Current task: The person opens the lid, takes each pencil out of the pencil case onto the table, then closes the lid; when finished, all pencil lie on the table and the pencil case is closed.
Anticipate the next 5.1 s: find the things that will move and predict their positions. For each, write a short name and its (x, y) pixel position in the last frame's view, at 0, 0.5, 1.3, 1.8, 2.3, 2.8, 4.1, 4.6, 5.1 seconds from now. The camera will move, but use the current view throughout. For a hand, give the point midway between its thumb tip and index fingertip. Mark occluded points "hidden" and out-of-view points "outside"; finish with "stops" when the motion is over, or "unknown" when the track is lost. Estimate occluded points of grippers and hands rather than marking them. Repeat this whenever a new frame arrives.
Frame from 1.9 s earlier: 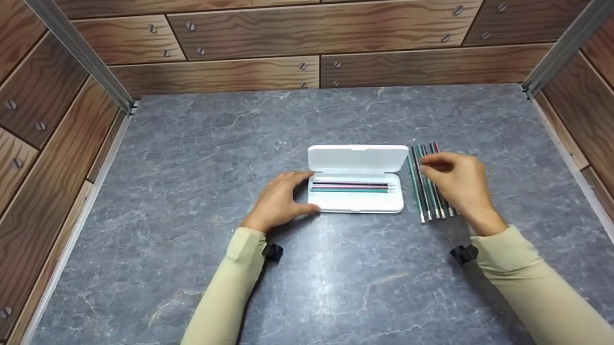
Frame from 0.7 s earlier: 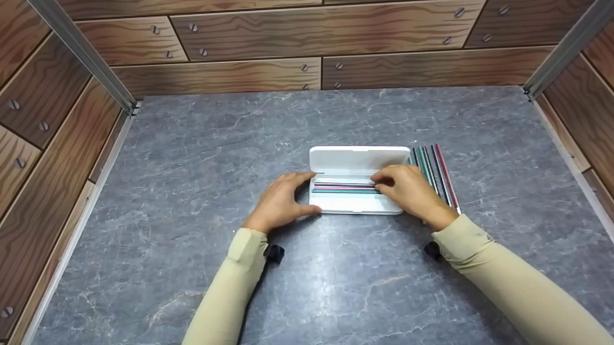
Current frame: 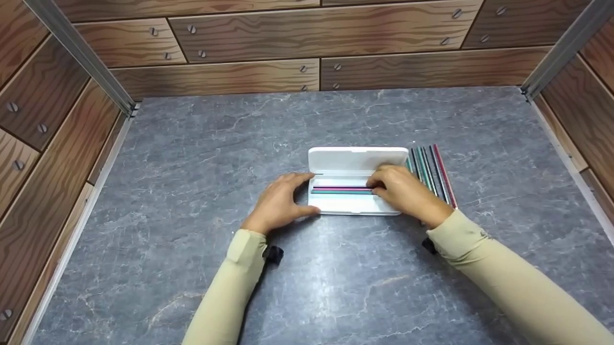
black pencil: (352, 188) (353, 186) (376, 164) (452, 164) (453, 178) stops
right hand: (378, 192) (379, 193) (401, 179) (458, 182) (461, 192) (461, 193) (379, 192) (381, 194) (386, 192)

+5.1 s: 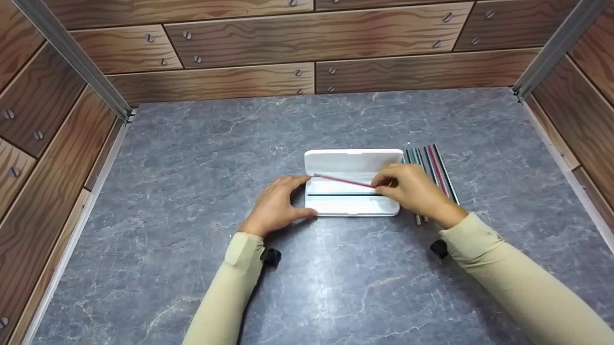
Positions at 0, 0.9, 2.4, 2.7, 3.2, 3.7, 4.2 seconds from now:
red pencil: (354, 183) (454, 163) (449, 172) stops
right hand: (381, 193) (459, 186) (450, 178) (407, 182) (372, 196) stops

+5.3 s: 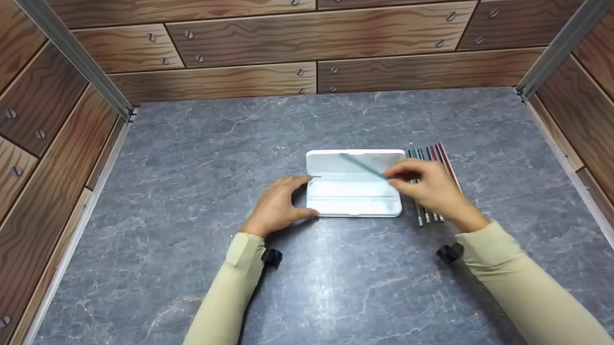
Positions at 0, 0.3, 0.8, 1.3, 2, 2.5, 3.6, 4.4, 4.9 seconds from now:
teal pencil: (375, 172) (430, 158) (463, 171) (459, 177) stops
teal and white pencil: (350, 196) (350, 196) (350, 196) (350, 196) (350, 196) (350, 196) (351, 196) (352, 195) (360, 182)
right hand: (394, 184) (438, 169) (468, 180) (465, 186) (465, 182) (399, 185) (370, 200) (370, 201) (382, 191)

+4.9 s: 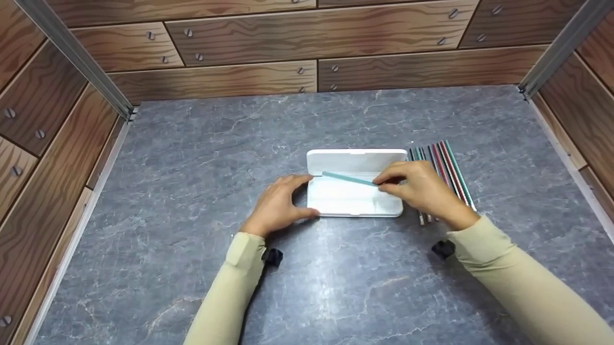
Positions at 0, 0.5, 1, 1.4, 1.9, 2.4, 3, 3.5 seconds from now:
teal and white pencil: (361, 181) (431, 158) (471, 169) (468, 174) (466, 173) hidden hidden (459, 162)
right hand: (383, 190) (441, 170) (475, 178) (473, 182) (471, 179) (427, 156) (407, 158) (405, 195)

